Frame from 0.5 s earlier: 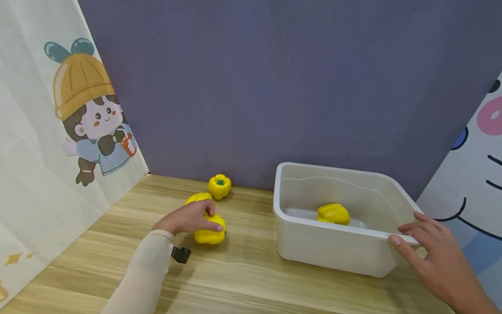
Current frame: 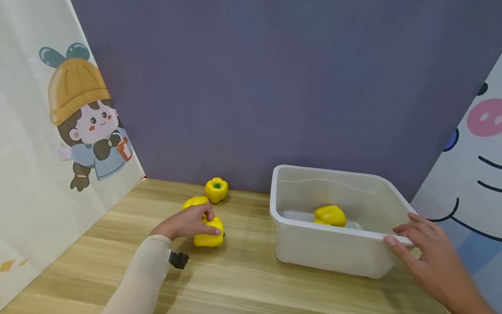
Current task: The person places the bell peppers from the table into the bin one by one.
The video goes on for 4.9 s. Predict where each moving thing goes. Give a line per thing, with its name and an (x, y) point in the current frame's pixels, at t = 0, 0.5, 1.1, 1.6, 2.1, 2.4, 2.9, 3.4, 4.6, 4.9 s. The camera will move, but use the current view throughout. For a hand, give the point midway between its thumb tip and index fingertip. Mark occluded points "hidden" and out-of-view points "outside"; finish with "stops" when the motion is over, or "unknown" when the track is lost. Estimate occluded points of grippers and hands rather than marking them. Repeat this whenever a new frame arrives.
yellow bell pepper: (208, 232) (208, 231) (208, 233) (213, 229) (217, 222) (221, 217) (224, 211) (228, 205) (234, 198) (235, 198)
left hand: (216, 228) (215, 228) (211, 234) (215, 227) (218, 220) (219, 215) (220, 209) (224, 205) (226, 197) (226, 197)

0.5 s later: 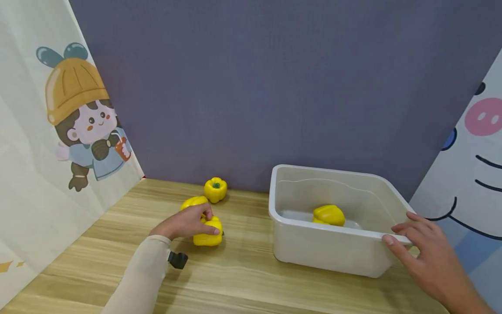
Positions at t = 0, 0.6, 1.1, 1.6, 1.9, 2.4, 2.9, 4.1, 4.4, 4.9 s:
yellow bell pepper: (207, 231) (207, 233) (212, 229) (216, 222) (220, 217) (223, 211) (227, 205) (233, 198) (234, 198) (233, 208)
left hand: (214, 228) (210, 233) (214, 227) (218, 220) (218, 215) (219, 209) (223, 205) (225, 197) (225, 197) (223, 203)
right hand: (393, 238) (393, 238) (394, 237) (394, 238) (394, 239) (393, 239) (393, 238) (391, 235) (391, 235) (393, 254)

